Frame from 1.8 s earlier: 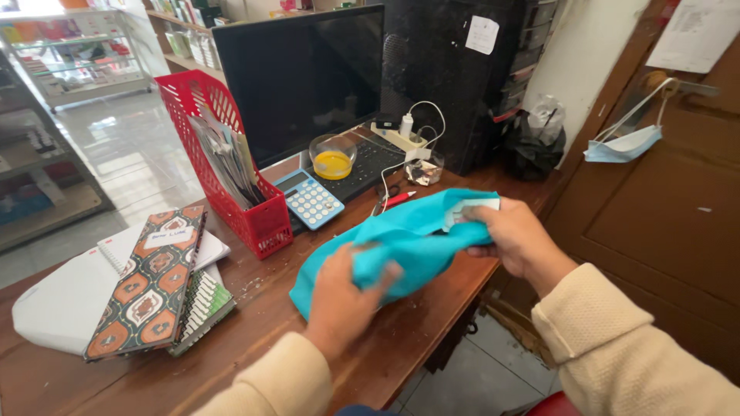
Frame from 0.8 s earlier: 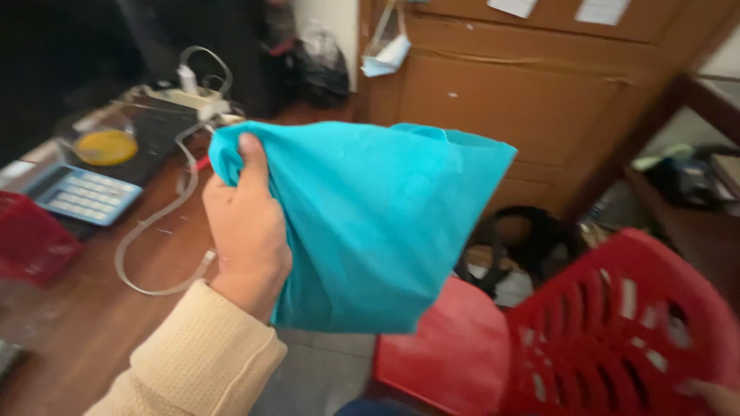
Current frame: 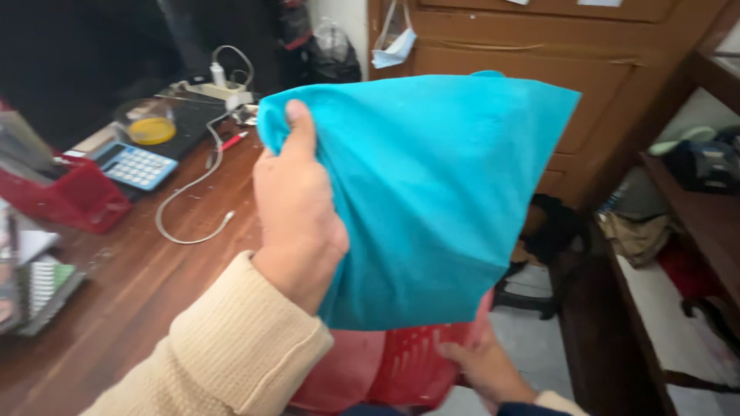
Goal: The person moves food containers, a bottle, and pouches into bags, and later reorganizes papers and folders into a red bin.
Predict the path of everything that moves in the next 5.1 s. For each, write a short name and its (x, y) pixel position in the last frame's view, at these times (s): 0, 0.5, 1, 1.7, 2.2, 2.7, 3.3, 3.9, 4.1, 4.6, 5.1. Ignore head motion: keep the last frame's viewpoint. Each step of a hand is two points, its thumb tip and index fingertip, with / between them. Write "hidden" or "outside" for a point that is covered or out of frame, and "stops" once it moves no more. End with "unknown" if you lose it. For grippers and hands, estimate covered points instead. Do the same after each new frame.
teal tote bag: (416, 194) (351, 151) (575, 103) outside outside outside outside outside outside stops
red plastic chair: (393, 364) (328, 338) (328, 338) hidden hidden hidden hidden hidden hidden hidden hidden
left hand: (291, 104)/(320, 112) (243, 50)/(278, 58) outside outside outside outside outside outside outside outside outside
right hand: (443, 345)/(453, 310) (379, 313)/(396, 287) (570, 292)/(527, 241) outside outside outside outside outside unknown

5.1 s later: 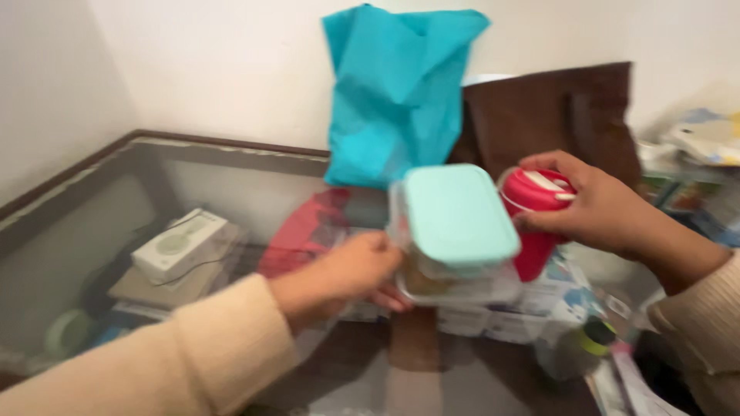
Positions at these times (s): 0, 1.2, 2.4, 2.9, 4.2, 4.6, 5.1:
stacked food containers with mint lid: (453, 233) (275, 141) (325, 145) (325, 145) hidden hidden hidden
red lidded tumbler: (535, 220) (322, 137) (364, 142) (364, 142) hidden hidden hidden
dark grey cloth: hidden hidden (555, 289) (570, 292) hidden hidden hidden
small black stand: hidden hidden outside (690, 229) hidden hidden hidden
left hand: (401, 254)/(407, 262) (238, 146)/(244, 159) (688, 405)/(665, 353) (679, 364)/(673, 323) unknown
right hand: (516, 219)/(525, 170) (320, 160)/(343, 99) outside (684, 219)/(715, 201) unknown

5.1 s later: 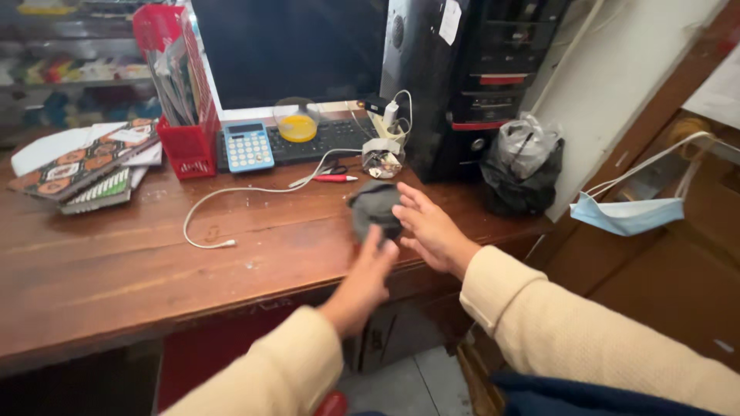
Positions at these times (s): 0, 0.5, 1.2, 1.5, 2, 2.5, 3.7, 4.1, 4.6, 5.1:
black plastic bag with clear plastic inside: (521, 165) (521, 165) (521, 174) (523, 170) (528, 169) (540, 159) hidden hidden hidden hidden
left hand: (390, 248)/(376, 231) (451, 171)/(440, 161) (502, 142)/(496, 150) (499, 142)/(495, 150) (510, 127)/(510, 134) (534, 99)/(536, 102) unknown
right hand: (401, 211)/(398, 192) (562, 164)/(556, 169) (554, 146)/(554, 145) (545, 140)/(542, 130) (555, 137)/(551, 138) (609, 125)/(611, 125) unknown

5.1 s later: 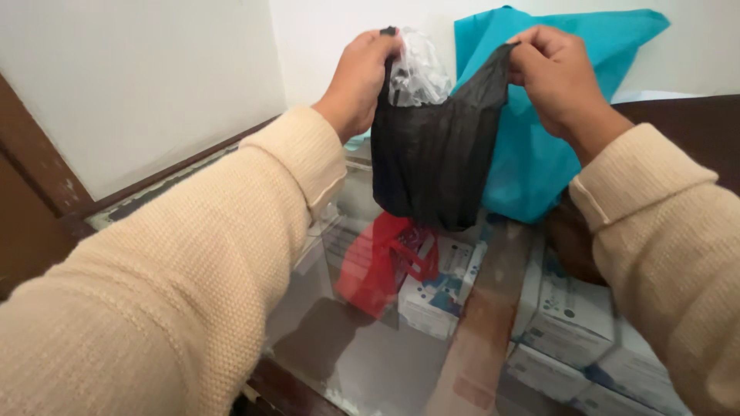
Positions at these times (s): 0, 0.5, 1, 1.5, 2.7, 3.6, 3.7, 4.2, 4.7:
black plastic bag with clear plastic inside: (431, 144) (432, 146) (449, 131) (437, 123) hidden hidden hidden hidden hidden
left hand: (398, 40)/(401, 42) (374, 88)/(378, 91) (409, 119)/(401, 111) (380, 174)/(351, 135) unknown
right hand: (514, 49)/(507, 53) (526, 89)/(531, 46) (455, 187)/(490, 144) (382, 199)/(404, 132) unknown

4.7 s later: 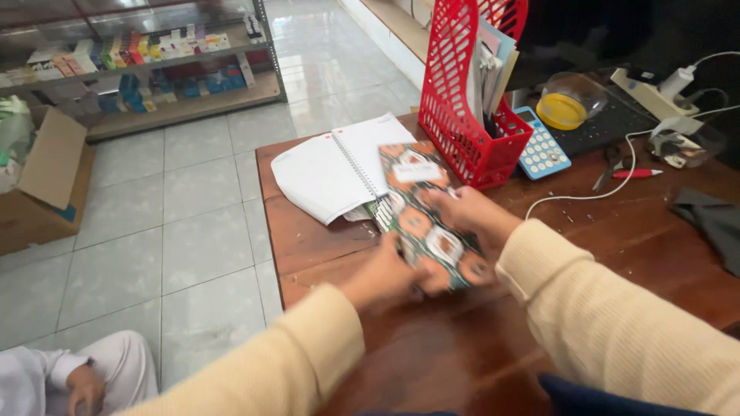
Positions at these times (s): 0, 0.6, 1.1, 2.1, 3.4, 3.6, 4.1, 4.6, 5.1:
orange batik-patterned long book: (432, 216) (530, 293) (523, 258) stops
white spiral notebook: (341, 168) (362, 160) (396, 157) (479, 175) (509, 50) (481, 54) (476, 65) (484, 79) (493, 74)
left hand: (425, 263)/(409, 239) (346, 195)/(351, 204) (388, 185)/(383, 187) (427, 171)/(433, 171) (486, 117)/(486, 119) (485, 122)/(483, 125) (484, 135)/(480, 137) (493, 47)/(466, 58) (493, 63)/(485, 65)
right hand: (429, 199)/(433, 208) (529, 276)/(552, 271) (485, 215)/(485, 210) (484, 211)/(480, 200) (538, 24)/(540, 33) (500, 22)/(509, 30) (482, 85)/(496, 80) (499, 91)/(512, 81) (509, 64)/(516, 64)

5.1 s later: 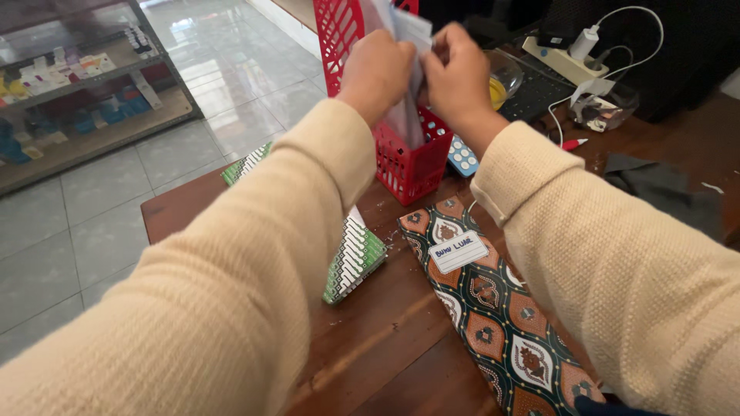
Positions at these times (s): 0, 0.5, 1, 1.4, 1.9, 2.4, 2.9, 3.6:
white spiral notebook: (405, 75) (385, 78) (385, 78) (385, 78) (385, 78) (385, 78) hidden hidden
green and white patterned long book: (353, 252) (353, 252) (302, 229) (332, 263) (364, 309) (521, 113) (439, 66) (361, 46)
worn white lined papers: (298, 178) (298, 178) (298, 178) (305, 249) (328, 282) stops
left hand: (405, 53)/(397, 56) (392, 100)/(385, 106) (290, 234)/(267, 239) (329, 288)/(288, 269) (331, 320)/(353, 324) (395, 127)/(394, 113) (404, 129)/(390, 96) (410, 134)/(409, 113)
right hand: (424, 52)/(433, 51) (406, 100)/(404, 99) (354, 238)/(368, 233) (355, 307)/(367, 298) (401, 349)/(390, 330) (561, 126)/(563, 74) (530, 4)/outside (373, 50)/(386, 32)

